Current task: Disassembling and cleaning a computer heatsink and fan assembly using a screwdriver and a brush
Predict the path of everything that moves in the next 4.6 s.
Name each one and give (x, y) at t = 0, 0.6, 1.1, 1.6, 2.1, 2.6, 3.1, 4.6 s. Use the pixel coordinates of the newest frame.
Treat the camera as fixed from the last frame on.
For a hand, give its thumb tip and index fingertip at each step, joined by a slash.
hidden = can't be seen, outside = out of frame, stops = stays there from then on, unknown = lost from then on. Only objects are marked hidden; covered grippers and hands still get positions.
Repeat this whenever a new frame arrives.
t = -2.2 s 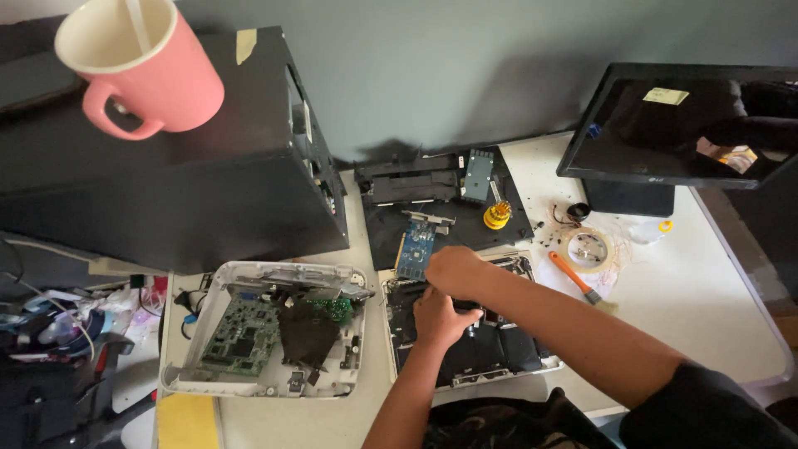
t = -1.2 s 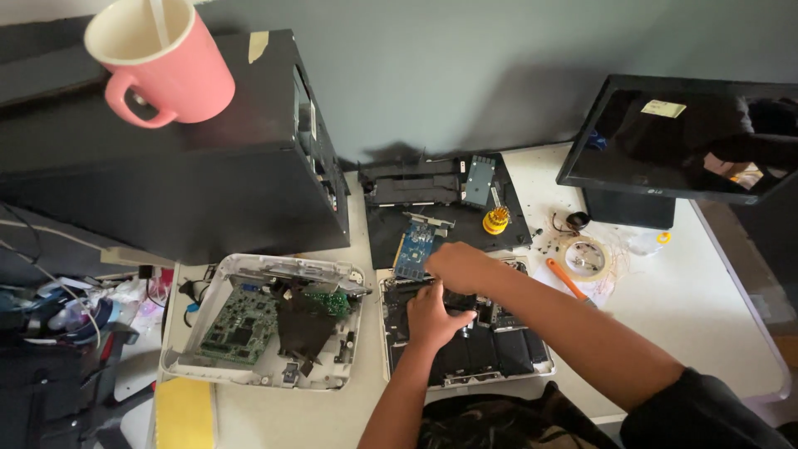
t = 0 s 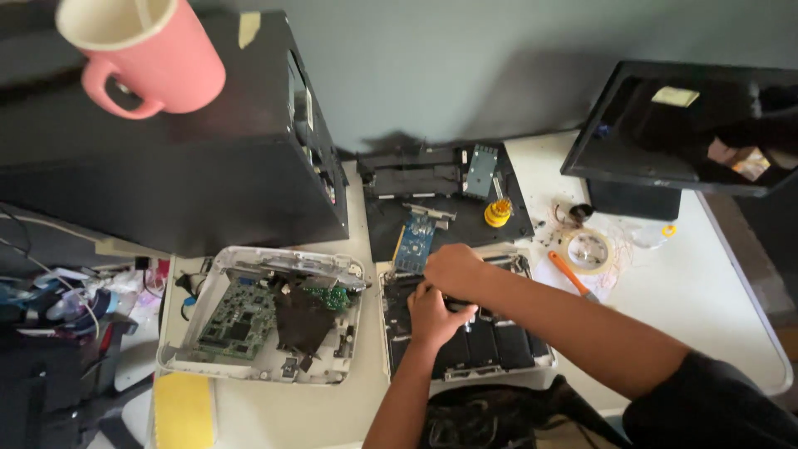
left hand: (473, 309)/(449, 289) (471, 309)/(447, 284) (470, 308)/(448, 284) (471, 309)/(448, 287) (471, 308)/(450, 287) (469, 311)/(447, 289) (462, 309)/(449, 270) (472, 307)/(446, 269)
right hand: (437, 274)/(441, 282) (450, 287)/(456, 286) (449, 289)/(455, 285) (447, 281)/(454, 286) (434, 287)/(436, 296) (447, 283)/(450, 276) (428, 289)/(431, 295) (477, 283)/(477, 276)

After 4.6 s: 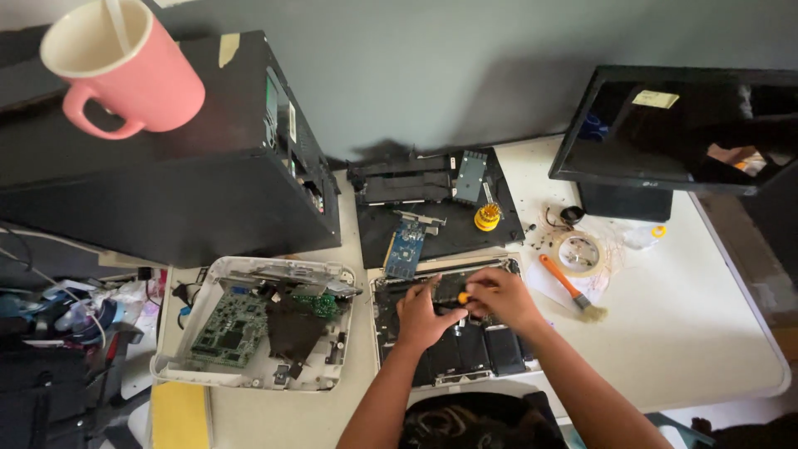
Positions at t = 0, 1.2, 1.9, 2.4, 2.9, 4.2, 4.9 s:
orange and black screwdriver: (471, 297) (518, 272) (479, 313) (482, 314) (480, 313) hidden (459, 276)
left hand: (464, 313)/(439, 275) (447, 288)/(419, 283) (461, 302)/(425, 312) (462, 302)/(439, 308) (462, 303)/(438, 314) (464, 303)/(435, 308) (465, 309)/(436, 288)
right hand: (468, 289)/(468, 282) (527, 268)/(536, 248) (477, 318)/(477, 301) (474, 318)/(480, 310) (474, 318)/(477, 308) (487, 292)/(487, 283) (450, 282)/(452, 266)

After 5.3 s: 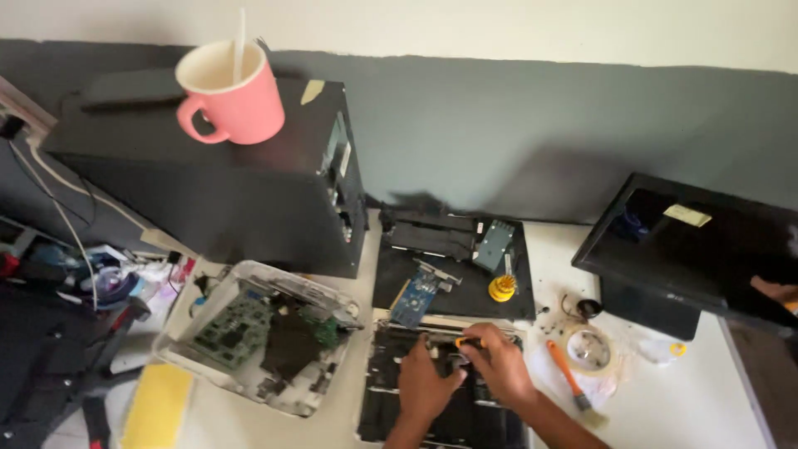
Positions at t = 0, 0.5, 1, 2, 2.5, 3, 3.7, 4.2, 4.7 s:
gray finned heatsink assembly with lens: (444, 357) (454, 349) (447, 342) (443, 381) (445, 400) (434, 406) (412, 408) (424, 404) (425, 409)
orange and black screwdriver: (469, 342) (527, 353) (546, 396) (537, 432) (566, 445) outside outside (552, 420) (528, 413)
left hand: (463, 371)/(426, 338) (440, 336)/(441, 320) (434, 331)/(443, 282) (423, 355)/(492, 339) (407, 404)/(509, 355) (388, 425)/(477, 353) (364, 361)/(467, 340) (410, 405)/(453, 339) (397, 409)/(454, 344)
right hand: (465, 347)/(466, 332) (546, 364)/(541, 348) (591, 428)/(594, 408) outside/(551, 424) outside/(573, 432) outside outside/(585, 446) (559, 448)/(549, 406) (531, 425)/(496, 395)

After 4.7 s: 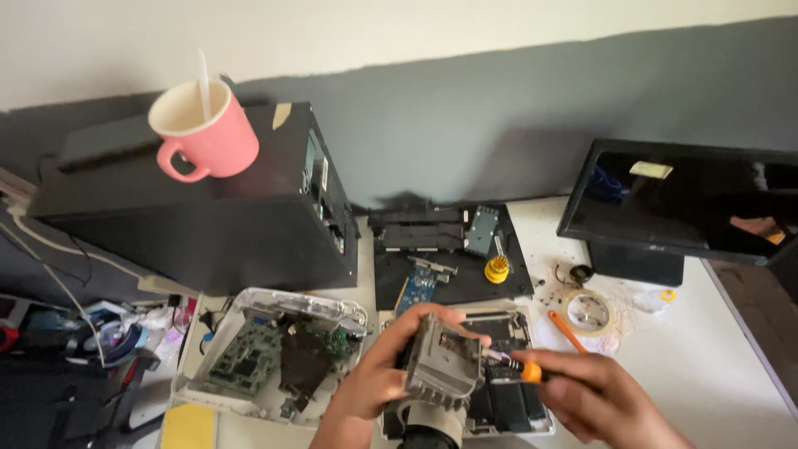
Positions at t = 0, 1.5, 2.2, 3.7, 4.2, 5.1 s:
gray finned heatsink assembly with lens: (441, 380) (423, 388) (463, 346) (449, 348) (445, 317) (445, 319)
orange and black screwdriver: (540, 373) (508, 368) hidden (502, 345) (504, 347) (511, 352)
purple toothbrush: (518, 355) (518, 355) (518, 355) (518, 355) (504, 351) (539, 411)
left hand: (416, 383)/(458, 319) (404, 380)/(438, 322) (441, 328)/(444, 331) (389, 315)/(484, 303) (384, 314)/(464, 293) (401, 304)/(448, 296)
right hand: (545, 383)/(508, 363) (481, 380)/(493, 341) (489, 354)/(489, 352) (508, 361)/(499, 337) (508, 347)/(507, 342) (532, 338)/(522, 324)

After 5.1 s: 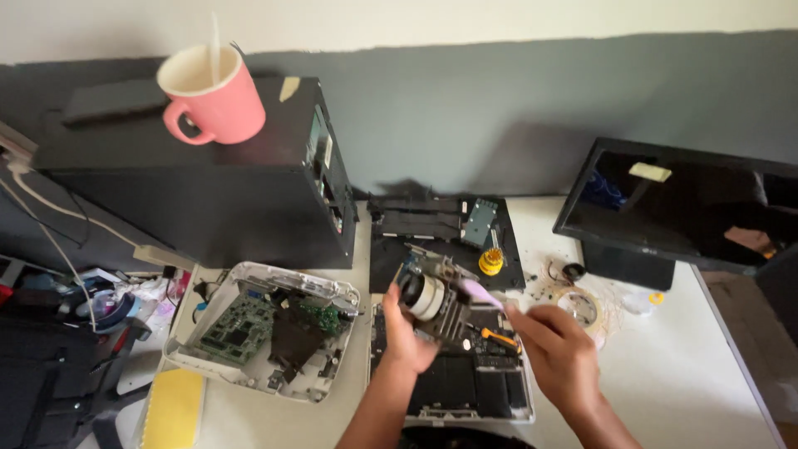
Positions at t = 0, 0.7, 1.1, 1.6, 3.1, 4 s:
gray finned heatsink assembly with lens: (435, 303) (438, 307) (433, 303) (445, 316) (475, 327) (400, 334)
purple toothbrush: (499, 304) (484, 343) (474, 360) (487, 351) (535, 359) (470, 336)
left hand: (394, 285)/(440, 281) (393, 291)/(440, 287) (387, 286)/(440, 274) (384, 308)/(457, 287) (440, 292)/(493, 304) (386, 334)/(390, 295)
right hand: (517, 326)/(509, 311) (497, 361)/(486, 344) (489, 378)/(481, 372) (492, 372)/(488, 363) (542, 387)/(536, 363) (475, 356)/(471, 340)

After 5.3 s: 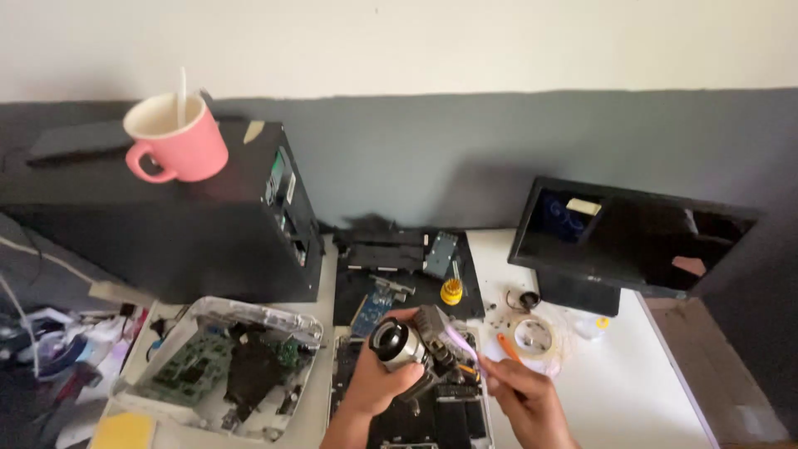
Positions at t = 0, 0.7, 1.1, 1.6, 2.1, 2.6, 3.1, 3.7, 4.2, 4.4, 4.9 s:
gray finned heatsink assembly with lens: (416, 349) (436, 358) (410, 354) (395, 342) (421, 337) (394, 336) (376, 341) (401, 343) (400, 341) (392, 345) (366, 344)
purple toothbrush: (474, 354) (480, 348) (431, 321) (429, 346) (475, 349) (455, 343) (457, 319) (467, 336) (434, 384) (437, 398) (408, 364)
left hand: (421, 358)/(416, 313) (449, 381)/(430, 323) (424, 378)/(401, 323) (411, 357)/(387, 310) (439, 357)/(418, 313) (415, 350)/(386, 313) (372, 342)/(368, 310) (404, 342)/(388, 315) (364, 322)/(401, 316) (356, 324)/(396, 315) (333, 326)/(364, 323)
right hand: (488, 379)/(476, 355) (499, 380)/(488, 356) (458, 355)/(439, 321) (455, 374)/(437, 346) (486, 366)/(481, 349) (486, 370)/(464, 343) (472, 346)/(462, 321) (488, 363)/(472, 339) (448, 402)/(434, 380) (447, 399)/(442, 397) (420, 389)/(413, 373)

